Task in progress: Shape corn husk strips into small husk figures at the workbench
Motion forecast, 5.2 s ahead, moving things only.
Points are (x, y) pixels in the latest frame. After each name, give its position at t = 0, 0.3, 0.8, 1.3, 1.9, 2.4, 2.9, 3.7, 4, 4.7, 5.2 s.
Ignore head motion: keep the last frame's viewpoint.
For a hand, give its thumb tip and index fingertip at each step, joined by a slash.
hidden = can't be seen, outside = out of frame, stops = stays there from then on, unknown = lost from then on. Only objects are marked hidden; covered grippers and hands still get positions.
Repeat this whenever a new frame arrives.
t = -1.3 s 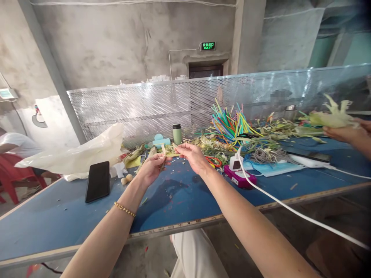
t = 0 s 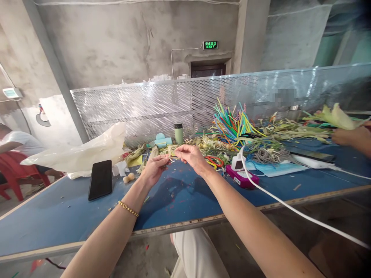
right hand: (174, 153)/(175, 154) (173, 157)/(173, 159) (173, 159)/(173, 161) (174, 159)/(173, 162) (174, 155)/(172, 156) (172, 156)/(172, 159) (175, 154)/(175, 158) (173, 155)/(173, 158) (173, 158)/(173, 161) stops

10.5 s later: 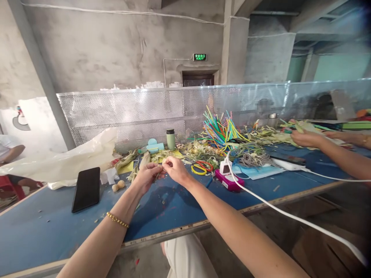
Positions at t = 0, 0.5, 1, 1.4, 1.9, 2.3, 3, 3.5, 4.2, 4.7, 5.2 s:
small corn husk figure: (162, 167) (161, 167) (157, 166) (159, 164) (158, 161) (161, 163) (162, 171) (167, 169) (156, 164) (169, 170) (158, 166)
thin husk tying strip: hidden hidden hidden (187, 143) (166, 151) (167, 155) hidden hidden hidden hidden hidden
left hand: (165, 167)/(162, 170) (164, 167)/(161, 169) (159, 163)/(158, 164) (160, 162)/(158, 163) (159, 160)/(158, 160) (163, 163)/(161, 163) (163, 171)/(164, 172) (167, 169)/(167, 170) (155, 168)/(158, 168) (168, 170)/(169, 171) (156, 164)/(157, 165)
right hand: (165, 165)/(165, 167) (165, 164)/(165, 167) (192, 158)/(191, 158) (186, 144)/(188, 147) (165, 152)/(169, 153) (166, 155)/(169, 158) (159, 165)/(161, 169) (168, 165)/(169, 168) (160, 167)/(160, 172) (163, 162)/(166, 165) (162, 166)/(162, 170)

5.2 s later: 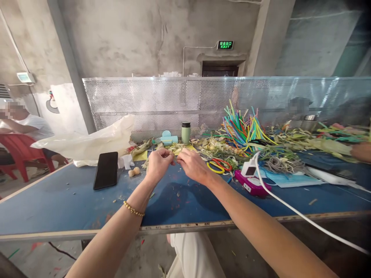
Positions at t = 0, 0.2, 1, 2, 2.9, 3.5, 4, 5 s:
small corn husk figure: (174, 158) (173, 157) (176, 158) (176, 158) (176, 156) (177, 160) (177, 164) (182, 163)
left hand: (173, 156)/(174, 158) (172, 158)/(175, 161) (175, 156)/(174, 157) (177, 155)/(174, 157) (177, 155)/(175, 158) (176, 152)/(176, 159) (179, 160)/(176, 162) (185, 159)/(182, 162)

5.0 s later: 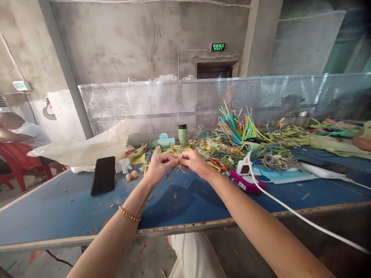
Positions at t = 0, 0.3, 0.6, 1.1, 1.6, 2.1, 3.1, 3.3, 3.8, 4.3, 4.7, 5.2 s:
small corn husk figure: (178, 164) (179, 174) (179, 184) (177, 184) (176, 184) (176, 184) (179, 182) (179, 182) (178, 182) (175, 181) stops
left hand: (180, 160)/(177, 164) (183, 167)/(180, 171) (184, 175)/(179, 181) (182, 181)/(180, 179) (181, 179)/(178, 179) (181, 179)/(178, 178) (175, 177)/(179, 177) (174, 176)/(179, 175) (173, 176)/(176, 177) (167, 176)/(171, 179) stops
right hand: (173, 160)/(180, 164) (176, 170)/(182, 171) (182, 180)/(181, 178) (183, 177)/(186, 180) (183, 176)/(179, 175) (183, 179)/(182, 180) (184, 177)/(180, 178) (182, 177)/(179, 179) (180, 177)/(180, 179) (184, 179)/(183, 180) (183, 174)/(180, 175) (177, 176)/(176, 176)

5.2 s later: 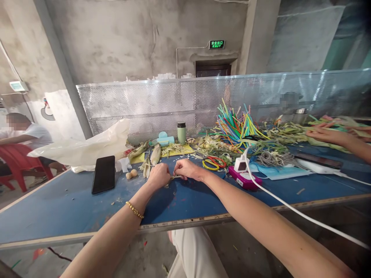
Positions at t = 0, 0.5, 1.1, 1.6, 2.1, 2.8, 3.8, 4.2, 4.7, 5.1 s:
left hand: (166, 174)/(169, 175) (166, 174)/(169, 176) (171, 173)/(169, 174) (176, 177)/(174, 176) (174, 177)/(173, 178) (177, 177)/(173, 175) (171, 175)/(177, 175) (171, 174)/(177, 173) (170, 173)/(174, 175) (167, 175)/(170, 177)

